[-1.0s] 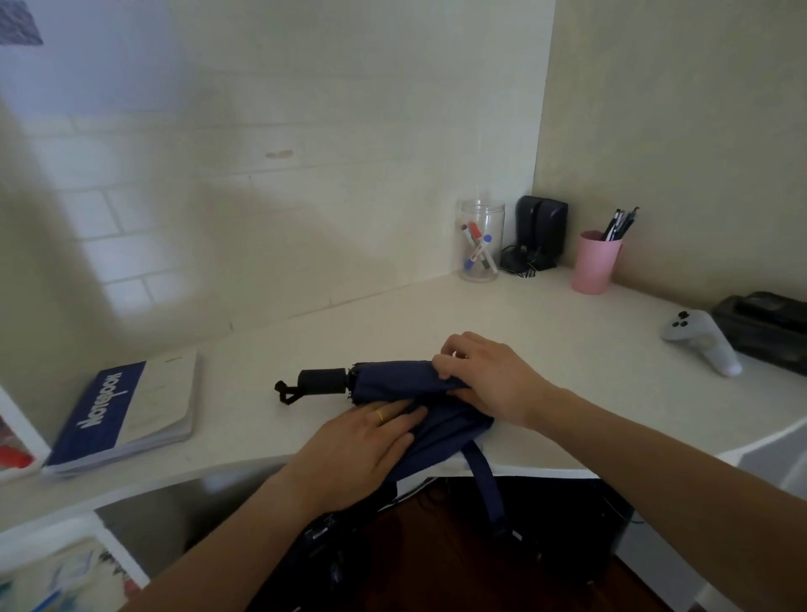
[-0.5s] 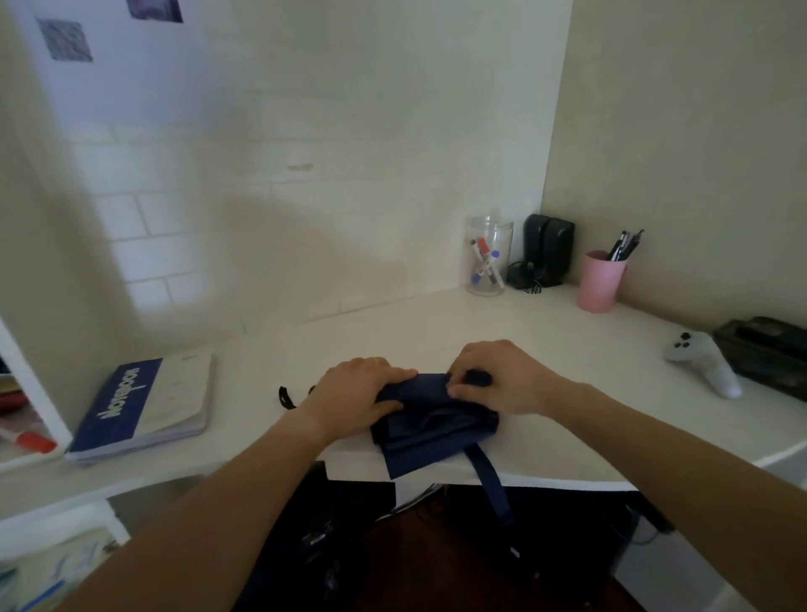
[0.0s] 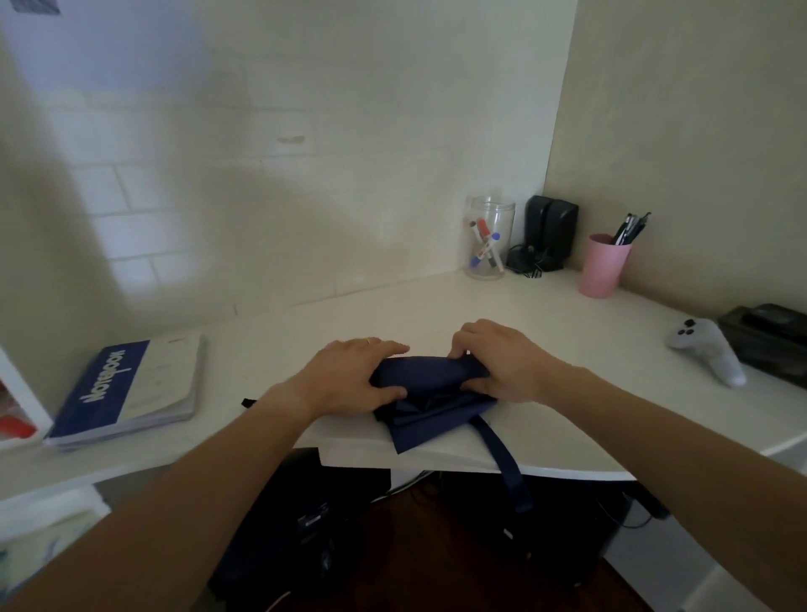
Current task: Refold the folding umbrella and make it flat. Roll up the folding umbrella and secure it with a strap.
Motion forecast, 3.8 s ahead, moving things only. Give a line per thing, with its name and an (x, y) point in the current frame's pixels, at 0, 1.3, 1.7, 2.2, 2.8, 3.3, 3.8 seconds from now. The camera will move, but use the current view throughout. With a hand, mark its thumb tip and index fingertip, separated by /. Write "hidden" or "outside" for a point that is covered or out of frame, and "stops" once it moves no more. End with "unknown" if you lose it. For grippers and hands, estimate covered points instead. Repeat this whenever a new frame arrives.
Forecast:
navy blue folding umbrella: (403, 381) (427, 392) (431, 392) (455, 398) (453, 406) (456, 409) (452, 399)
left hand: (404, 387)/(408, 346) (451, 403)/(447, 366) (447, 397)/(441, 367) (464, 408)/(464, 369) (464, 411)/(467, 377) (470, 423)/(468, 389) (473, 414)/(454, 397)
right hand: (464, 387)/(457, 358) (481, 408)/(468, 377) (506, 488)/(509, 456) (497, 446)/(487, 436) (496, 391)/(491, 386) (493, 396)/(480, 376) (493, 384)/(485, 365)

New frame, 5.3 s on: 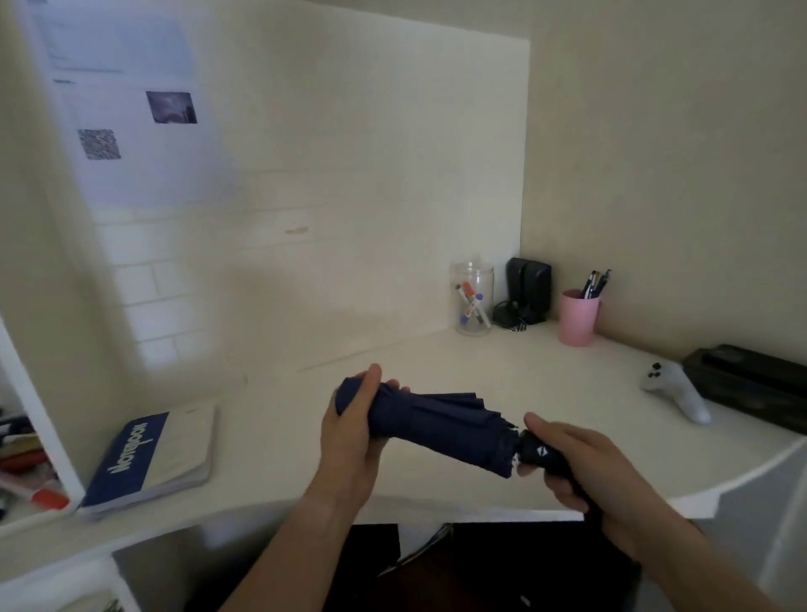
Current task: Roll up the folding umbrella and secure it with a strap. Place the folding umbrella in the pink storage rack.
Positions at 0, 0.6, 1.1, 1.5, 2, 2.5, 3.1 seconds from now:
navy blue folding umbrella: (441, 427) (463, 449) outside outside outside outside outside
left hand: (381, 370)/(381, 376) (415, 444)/(404, 424) (731, 511)/(735, 450) outside outside outside outside
right hand: (526, 422)/(528, 459) (565, 476)/(557, 439) outside outside outside outside outside

